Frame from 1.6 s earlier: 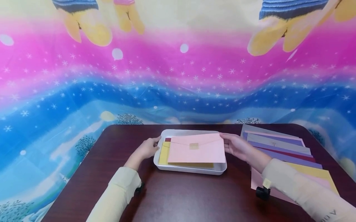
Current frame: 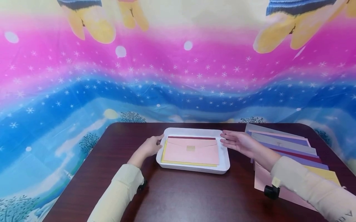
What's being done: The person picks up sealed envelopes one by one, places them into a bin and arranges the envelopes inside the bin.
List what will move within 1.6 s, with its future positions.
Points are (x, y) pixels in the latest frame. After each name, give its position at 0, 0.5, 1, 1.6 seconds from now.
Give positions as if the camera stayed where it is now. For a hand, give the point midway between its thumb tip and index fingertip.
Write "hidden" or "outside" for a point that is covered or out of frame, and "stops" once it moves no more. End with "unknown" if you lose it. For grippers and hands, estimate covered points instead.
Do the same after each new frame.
right hand: (227, 132) (233, 129) (242, 124) (265, 136)

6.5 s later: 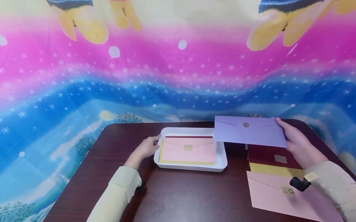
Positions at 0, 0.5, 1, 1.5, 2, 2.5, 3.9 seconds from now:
purple envelope with round seal: hidden hidden hidden (204, 135) (194, 142) (190, 146) (186, 153)

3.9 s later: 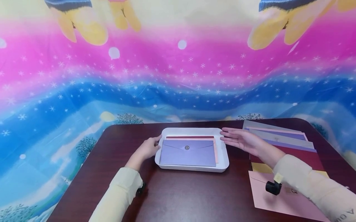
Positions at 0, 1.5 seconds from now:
right hand: (228, 130) (284, 132)

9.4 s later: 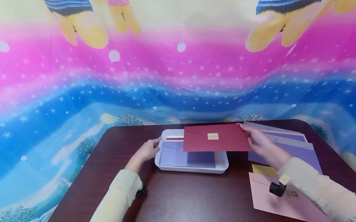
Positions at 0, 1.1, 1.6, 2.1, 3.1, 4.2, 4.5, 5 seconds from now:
dark red envelope with cream square seal: (216, 138) (195, 146) (193, 148) (191, 149) (189, 155) stops
right hand: (240, 126) (220, 133) (217, 135) (215, 136) (221, 134) (242, 140) (255, 150) (268, 177)

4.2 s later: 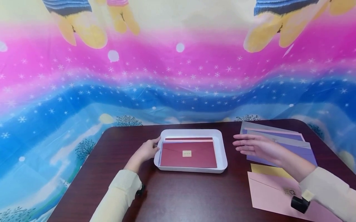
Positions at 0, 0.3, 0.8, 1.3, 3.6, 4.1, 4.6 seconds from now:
pink envelope with patterned stamp sticker: (289, 197) (289, 197) (289, 197) (289, 197) (277, 176) (272, 169) (267, 162)
right hand: (241, 139) (254, 150) (266, 176) (287, 190) (298, 174) unknown

